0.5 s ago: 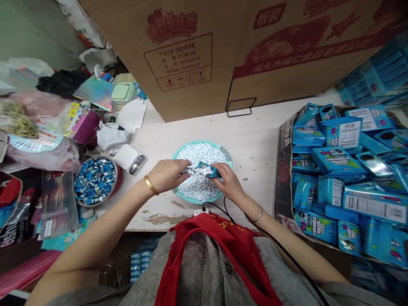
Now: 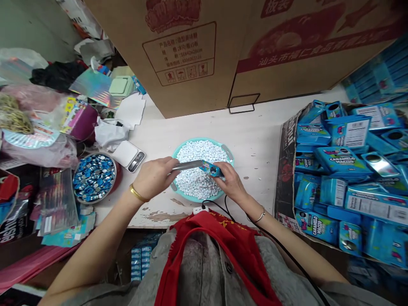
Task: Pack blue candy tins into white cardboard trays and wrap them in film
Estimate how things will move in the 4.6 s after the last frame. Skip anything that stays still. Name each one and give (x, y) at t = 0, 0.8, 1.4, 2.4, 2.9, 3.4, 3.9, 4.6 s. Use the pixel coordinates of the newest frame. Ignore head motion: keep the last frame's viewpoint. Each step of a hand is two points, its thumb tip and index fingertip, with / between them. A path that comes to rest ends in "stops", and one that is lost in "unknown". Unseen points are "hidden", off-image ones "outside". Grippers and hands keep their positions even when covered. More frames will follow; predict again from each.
metal scoop: (189, 165) (191, 175) (199, 171) (189, 176) (199, 164) (164, 113) (165, 114) (181, 190)
blue candy tin: (212, 170) (223, 165) (209, 170) (214, 169) (210, 171) (171, 114) (172, 116) (167, 128)
blue candy tin: (340, 161) (340, 161) (340, 161) (340, 161) (340, 161) (340, 161) (360, 159) (231, 165)
left hand: (177, 171)/(176, 168) (186, 178)/(185, 174) (189, 174)/(189, 174) (185, 182)/(186, 177) (193, 182)/(191, 161) (164, 117)/(162, 115) (166, 122)/(164, 114) (177, 196)/(177, 193)
right hand: (213, 175)/(212, 165) (225, 172)/(227, 162) (211, 177)/(209, 166) (217, 175)/(216, 164) (206, 178)/(208, 165) (227, 149)/(228, 138) (315, 151)/(367, 135) (231, 165)/(232, 161)

